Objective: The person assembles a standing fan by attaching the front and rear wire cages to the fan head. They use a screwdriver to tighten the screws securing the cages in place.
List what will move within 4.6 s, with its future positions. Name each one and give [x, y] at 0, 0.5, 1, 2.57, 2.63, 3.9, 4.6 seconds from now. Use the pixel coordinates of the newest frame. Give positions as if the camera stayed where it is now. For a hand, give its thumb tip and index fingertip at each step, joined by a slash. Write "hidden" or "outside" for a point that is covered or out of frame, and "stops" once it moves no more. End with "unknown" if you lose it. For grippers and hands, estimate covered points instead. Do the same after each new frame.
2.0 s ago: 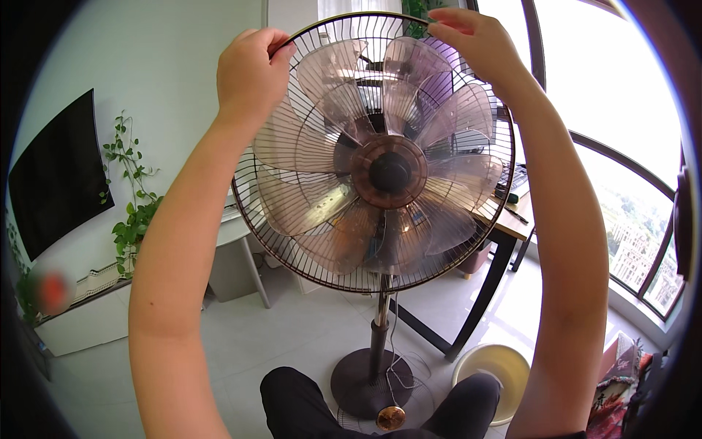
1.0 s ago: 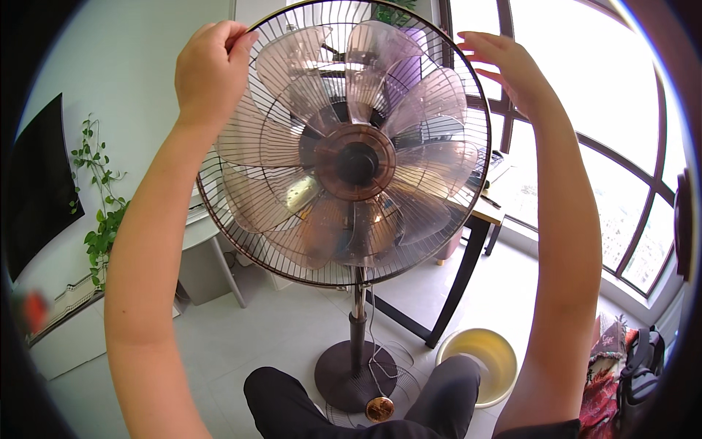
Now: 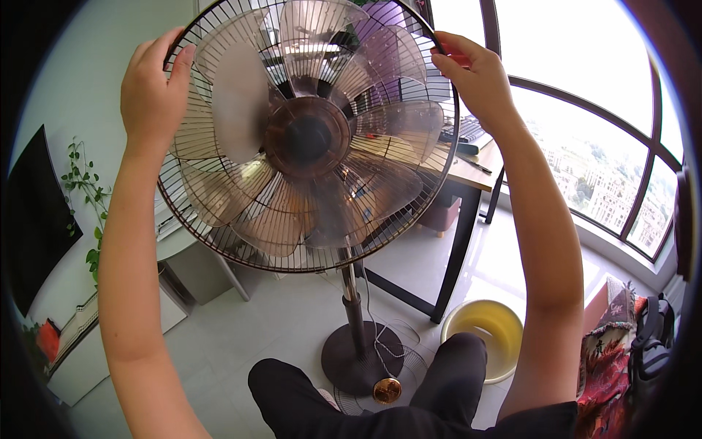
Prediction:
standing fan with round wire cage: [307, 136] [305, 135] [306, 136] [311, 164] stops
left hand: [190, 45]/[181, 33] [154, 138]/[148, 129] [154, 142]/[141, 129] [321, 322]/[322, 313] [327, 338]/[328, 332] [367, 361]/[363, 353] [357, 358]/[356, 355]
right hand: [435, 58]/[435, 38] [453, 138]/[453, 126] [453, 141]/[456, 124] [412, 324]/[408, 322] [412, 340]/[410, 339] [469, 216]/[468, 212] [458, 161]/[458, 162]

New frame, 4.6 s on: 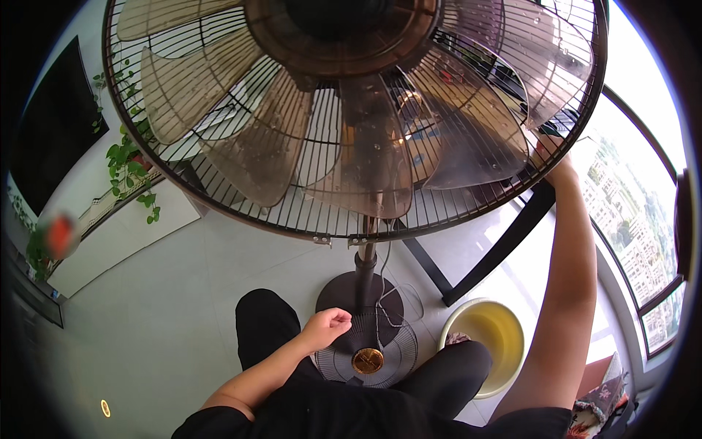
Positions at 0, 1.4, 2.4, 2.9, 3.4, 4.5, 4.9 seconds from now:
standing fan with round wire cage: [351, 66] [351, 66] [342, 92] [337, 93] [337, 94] [315, 83] [312, 81]
small metal screw: hidden hidden hidden [353, 238] [357, 241] [337, 245] [336, 242]
left hand: [348, 325]/[349, 320] [333, 255]/[344, 236] [337, 245]/[345, 241] [336, 243]/[342, 238] [338, 246]/[346, 241] [311, 243]/[330, 238] [312, 243]/[331, 238]
right hand: [540, 147]/[540, 148] [407, 271]/[409, 261] [379, 236]/[382, 231] [372, 245]/[375, 232] [366, 247]/[373, 242] [345, 252]/[354, 248] [351, 245]/[354, 232]

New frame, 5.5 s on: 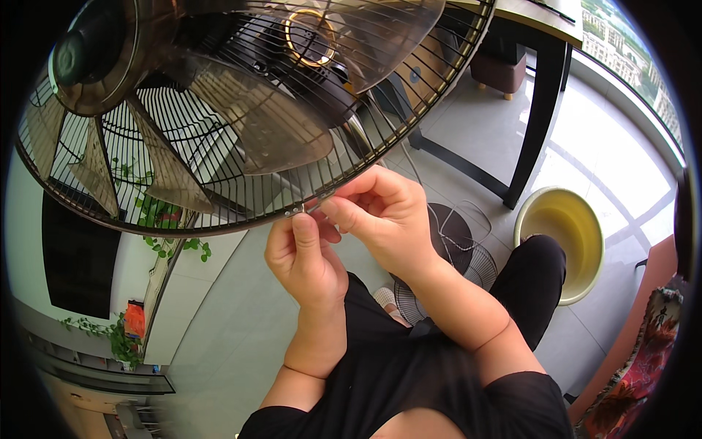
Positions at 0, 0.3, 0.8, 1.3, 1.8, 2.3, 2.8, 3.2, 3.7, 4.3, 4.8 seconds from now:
standing fan with round wire cage: [197, 82] [196, 84] [198, 82] [192, 40] [190, 40] [211, 40] [210, 36] [198, 40] [223, 28] [213, 40] [204, 50]
left hand: [295, 219]/[316, 209] [296, 219]/[315, 212] [303, 214]/[316, 209] [299, 212]/[314, 214] [298, 221]/[310, 227] [302, 240]/[306, 234] [296, 242]/[301, 236] [297, 242]/[298, 231] [307, 238]/[304, 225] [316, 235]/[319, 226] [315, 222]/[319, 215]
right hand: [331, 201]/[336, 199] [330, 203]/[335, 200] [333, 240]/[327, 203] [339, 246]/[329, 204] [506, 47]/[498, 35] outside outside outside outside outside outside

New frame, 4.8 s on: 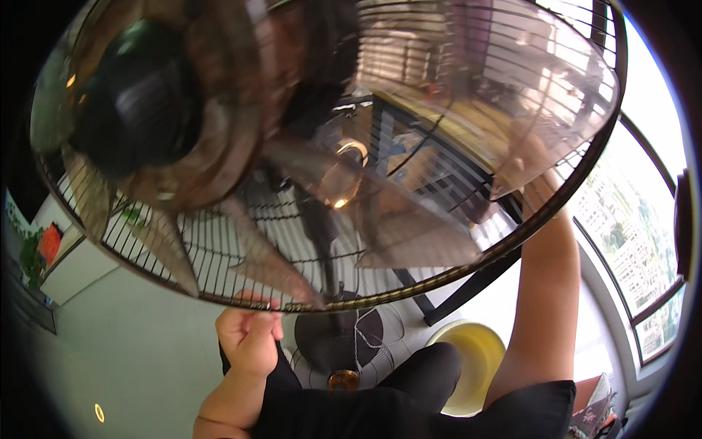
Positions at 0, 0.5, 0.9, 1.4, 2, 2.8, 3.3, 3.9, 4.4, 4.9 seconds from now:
standing fan with round wire cage: [252, 110] [261, 141] [257, 162] stops
screwdriver with green and yellow handle: hidden [595, 196] [392, 367] [308, 344] [374, 353] [373, 356] [372, 360] [374, 360] [372, 355] [379, 356]
left hand: [266, 312]/[270, 305] [274, 315]/[285, 297] [299, 367]/[312, 344] [276, 334]/[286, 332] [280, 310]/[278, 296] [276, 308]/[274, 297] [269, 307]/[269, 297] stops
right hand: [511, 133]/[513, 128] [582, 165]/[585, 165] [327, 362]/[346, 367] [291, 344]/[292, 345] [312, 310]/[324, 312] [305, 314]/[315, 315] [303, 317]/[312, 316] [302, 317]/[309, 315] [302, 322]/[310, 317] [304, 326]/[315, 318]

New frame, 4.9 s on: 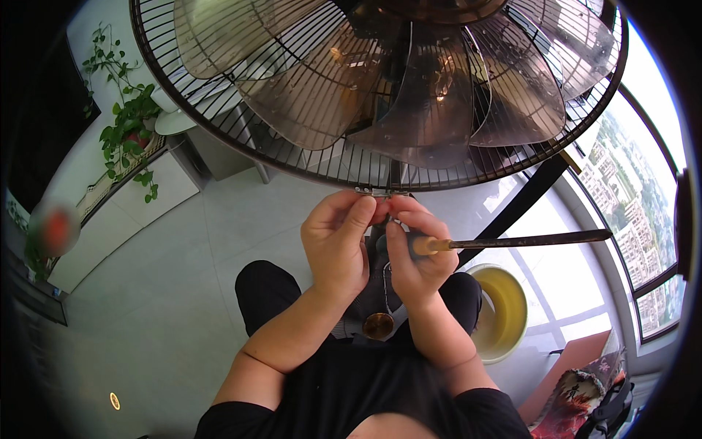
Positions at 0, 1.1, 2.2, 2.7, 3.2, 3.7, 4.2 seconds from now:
standing fan with round wire cage: [400, 53] [396, 64] [398, 70] [404, 75] [400, 74] [410, 61] [415, 50]
screwdriver with green and yellow handle: [469, 244] [466, 228] [476, 223] [478, 226] [490, 208] [489, 219] [487, 217]
left hand: [366, 201]/[366, 194] [355, 207]/[355, 205] [358, 209]/[357, 209] [364, 209]/[362, 206] [369, 208]/[368, 203] [372, 203]/[373, 196] [372, 201]/[371, 193]
right hand: [392, 227]/[407, 214] [492, 243]/[496, 224] [504, 237]/[519, 216] [506, 241]/[520, 221] [531, 214]/[537, 201] [523, 234]/[534, 212] [525, 233]/[527, 213]

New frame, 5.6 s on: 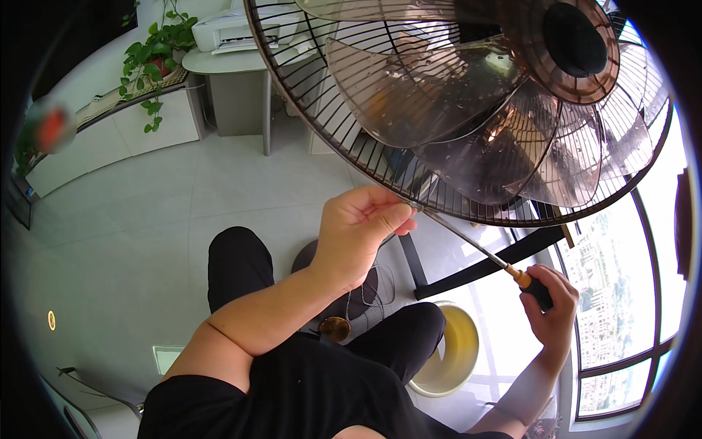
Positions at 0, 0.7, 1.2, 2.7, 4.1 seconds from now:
screwdriver with green and yellow handle: [500, 263] [494, 277] [496, 277] [499, 274] [494, 276]
right hand: [523, 297]/[533, 274] [518, 318]/[527, 291] [531, 299]/[520, 282] [536, 309]/[527, 284] [535, 310]/[518, 293]

